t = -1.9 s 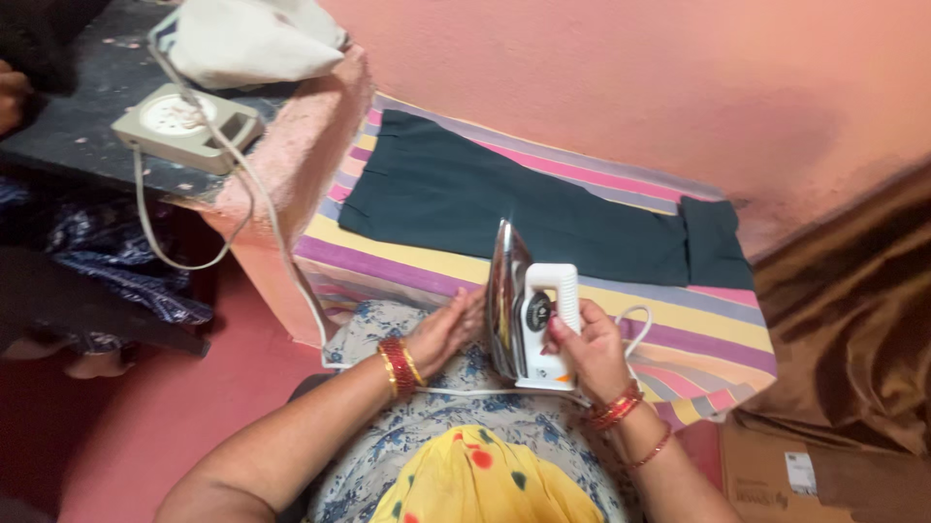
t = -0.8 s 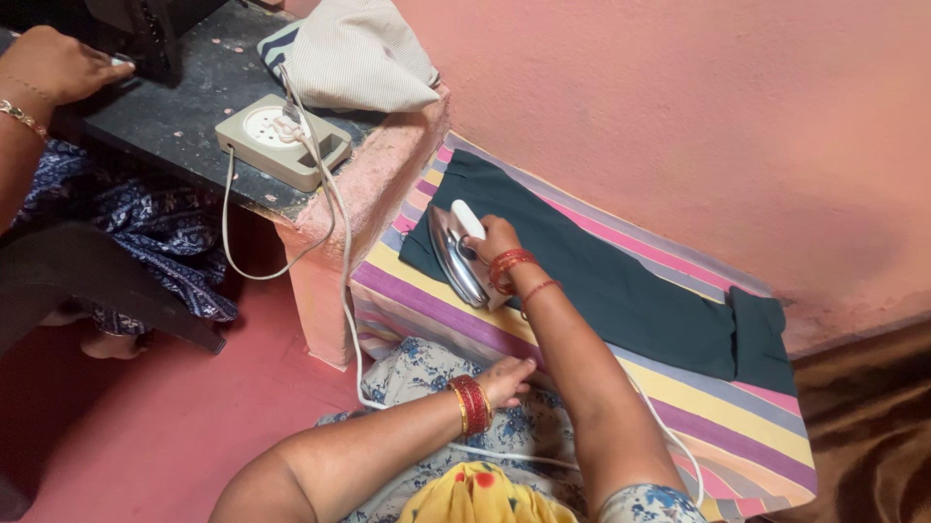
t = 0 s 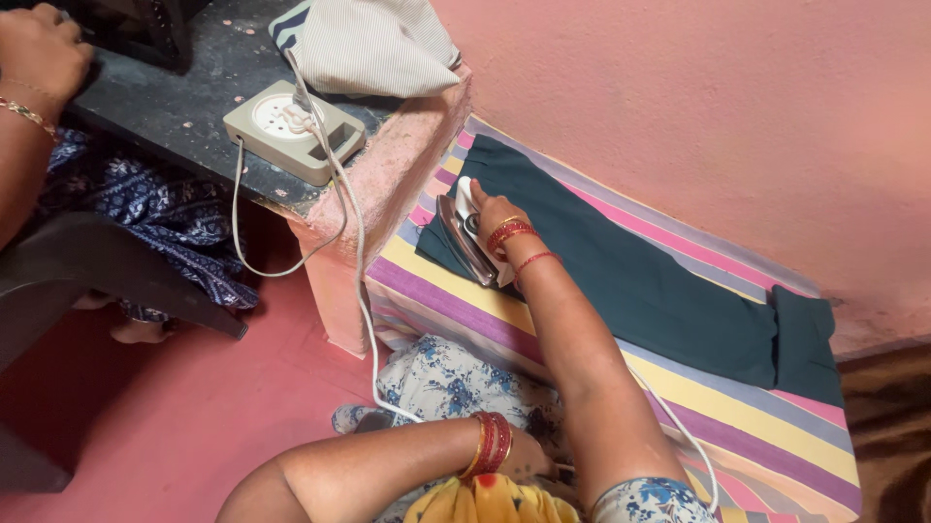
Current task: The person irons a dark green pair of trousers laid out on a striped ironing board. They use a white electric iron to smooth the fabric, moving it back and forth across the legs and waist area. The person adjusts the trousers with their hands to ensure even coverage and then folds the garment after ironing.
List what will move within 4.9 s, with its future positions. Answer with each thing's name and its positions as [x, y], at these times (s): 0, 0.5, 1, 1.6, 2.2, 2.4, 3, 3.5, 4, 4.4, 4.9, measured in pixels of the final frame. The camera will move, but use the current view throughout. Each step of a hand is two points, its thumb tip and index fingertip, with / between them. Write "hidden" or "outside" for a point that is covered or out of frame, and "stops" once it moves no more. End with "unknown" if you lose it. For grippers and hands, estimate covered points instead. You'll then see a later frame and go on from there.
white electric iron: [467, 234] [469, 232] [476, 251] [452, 264] [466, 295] [494, 264] [523, 291] [535, 279] [555, 303] [553, 281] [579, 318]
left hand: [551, 506]/[584, 512] [541, 505]/[578, 505] [525, 491]/[536, 462] [524, 493]/[533, 463] [515, 489]/[524, 465] [519, 492]/[529, 463] [518, 493]/[526, 465] [518, 492]/[527, 460] [519, 488]/[525, 458] [520, 484]/[526, 458] [514, 481]/[519, 453]
right hand: [491, 226]/[471, 175] [486, 221]/[470, 176] [485, 231]/[477, 189] [462, 248]/[446, 208] [477, 276]/[468, 235] [500, 252]/[500, 213] [518, 272]/[534, 222] [530, 264]/[538, 224] [546, 290]/[562, 252] [544, 271]/[556, 237] [566, 303]/[579, 269]

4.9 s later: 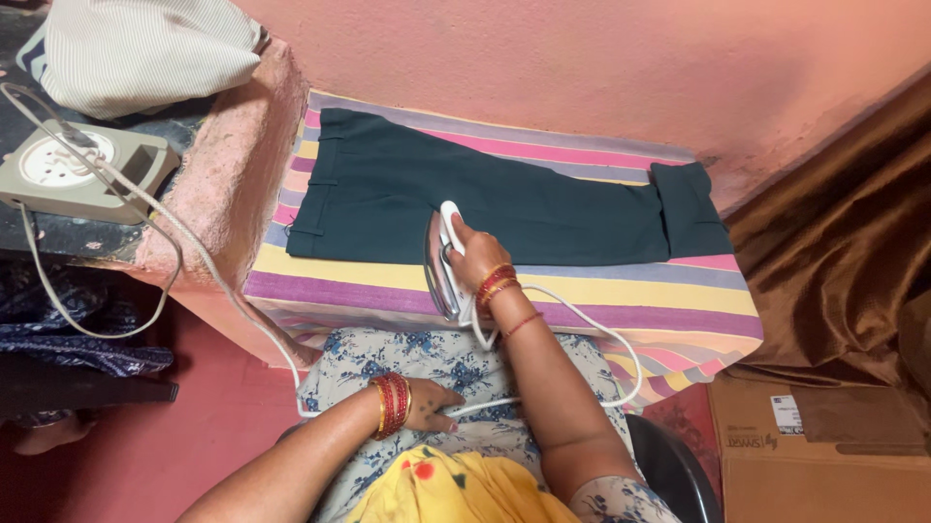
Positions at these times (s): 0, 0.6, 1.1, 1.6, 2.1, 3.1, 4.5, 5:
white electric iron: [449, 264] [464, 242] [510, 261] [505, 280] [449, 234] [429, 211] [338, 148] [341, 157]
left hand: [457, 432]/[461, 403] [457, 428]/[461, 401] [459, 430]/[461, 401] [445, 348]/[449, 339] [406, 309]/[412, 301] [406, 271]/[399, 250] [339, 146]/[320, 127] [330, 144]/[321, 138]
right hand: [452, 252]/[455, 214] [462, 230]/[467, 193] [510, 247]/[516, 211] [501, 259]/[517, 219] [446, 214]/[463, 187] [605, 292]/[621, 264] [619, 289]/[625, 283] [622, 289]/[628, 284]

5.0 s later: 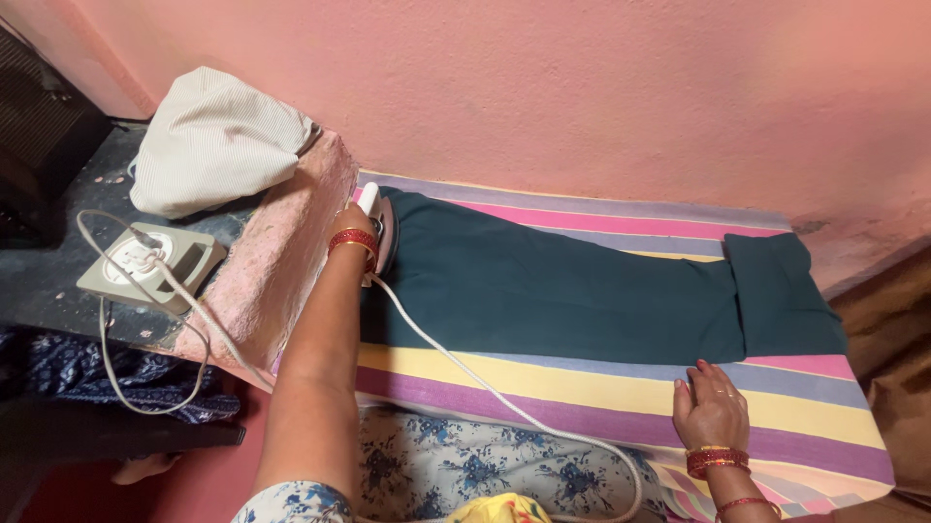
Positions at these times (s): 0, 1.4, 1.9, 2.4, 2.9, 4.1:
white electric iron: [371, 232] [387, 225] [385, 238] [401, 227] [414, 240] [413, 231]
left hand: [363, 220]/[357, 214] [376, 213]/[371, 208] [375, 229]/[368, 221] [393, 217]/[385, 210] [414, 230]/[400, 220] [417, 222]/[403, 210]

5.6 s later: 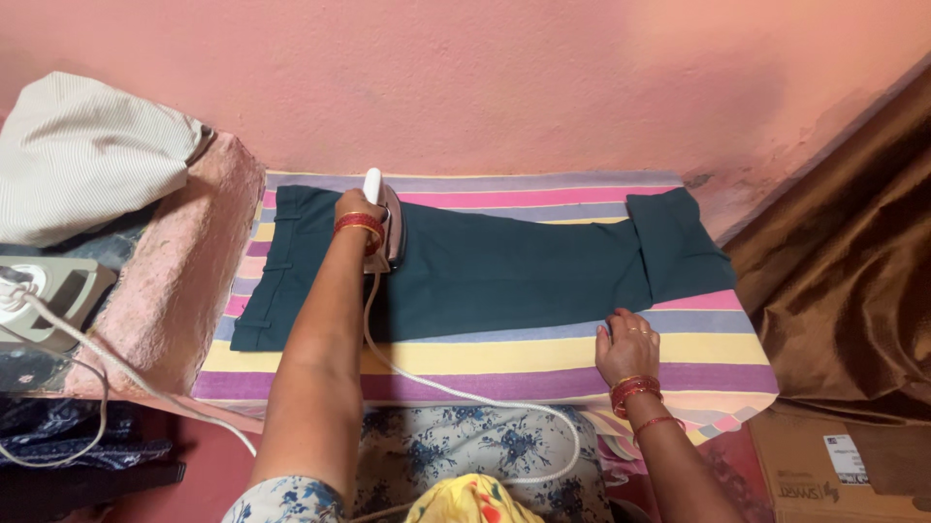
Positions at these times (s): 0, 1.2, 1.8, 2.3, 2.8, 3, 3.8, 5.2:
white electric iron: [378, 222] [460, 234] [447, 236] [464, 249] [471, 241] [476, 258] [512, 247] [505, 266]
left hand: [384, 207]/[369, 202] [351, 287]/[312, 261] [333, 288]/[311, 275] stops
right hand: [602, 328]/[609, 322] [613, 322]/[620, 317] [459, 239]/[468, 211] [462, 243]/[479, 233] [463, 231]/[477, 203] [474, 250]/[485, 213] [509, 240]/[518, 200] [515, 264]/[502, 228]

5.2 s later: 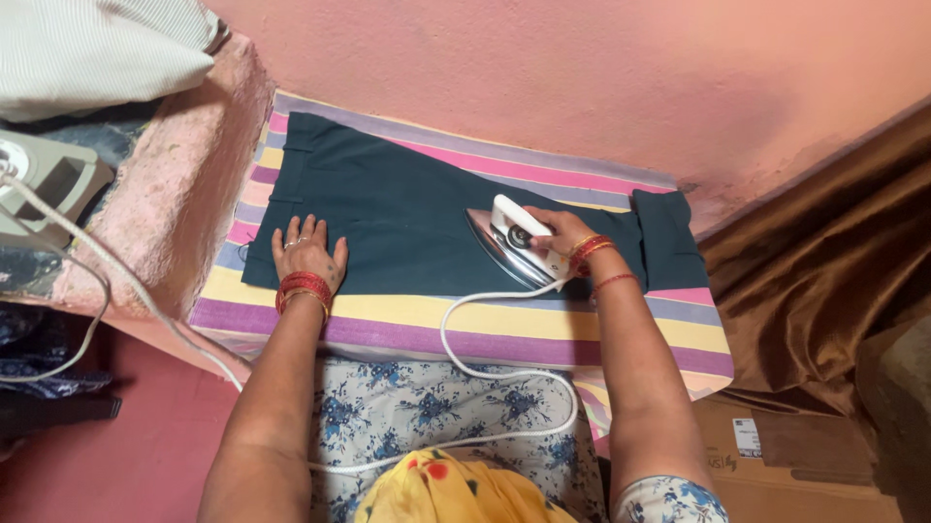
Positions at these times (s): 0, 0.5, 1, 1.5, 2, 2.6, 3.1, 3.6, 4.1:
white electric iron: [516, 244] [491, 234] [469, 232] [452, 229] [398, 213] [375, 204] [379, 201] [368, 193] [354, 177]
right hand: [532, 243]/[523, 207] [512, 233]/[497, 200] [486, 227]/[473, 195] [465, 223]/[454, 191] [409, 204]/[397, 173] [382, 193]/[371, 164] [382, 191]/[378, 158] [373, 174]/[373, 147] [359, 166]/[361, 138]

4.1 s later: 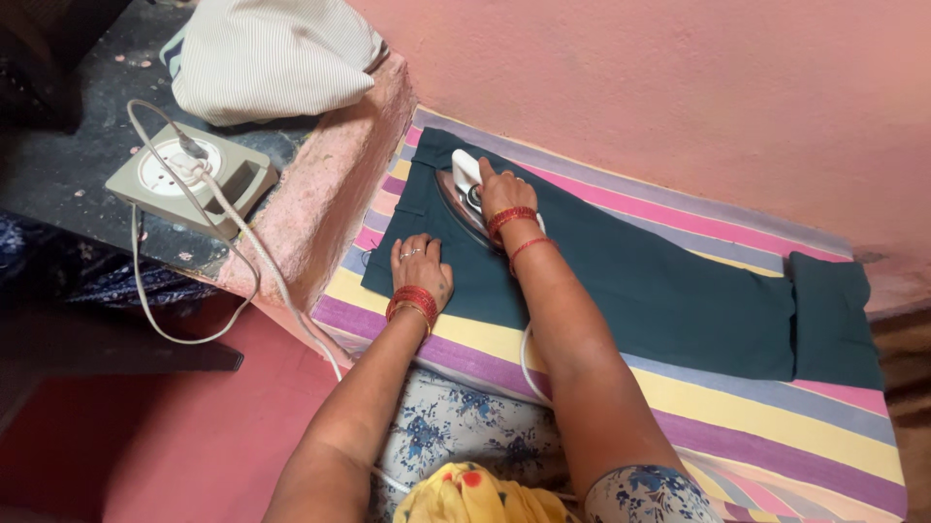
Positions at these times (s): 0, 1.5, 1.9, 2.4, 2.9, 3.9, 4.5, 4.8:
white electric iron: [470, 199] [521, 214] [513, 199] [531, 203] [525, 217] [538, 221] [556, 235] [574, 256]
left hand: [441, 269]/[435, 246] [440, 265]/[437, 241] [438, 263]/[437, 239] [440, 264]/[437, 240] [441, 267]/[439, 241] [459, 262]/[434, 235] stops
right hand: [477, 190]/[483, 163] [541, 195]/[544, 174] [529, 184]/[537, 159] [544, 186]/[554, 169] [534, 199]/[542, 183] [549, 205]/[563, 183] [575, 217]/[582, 201] [595, 243]/[605, 222]

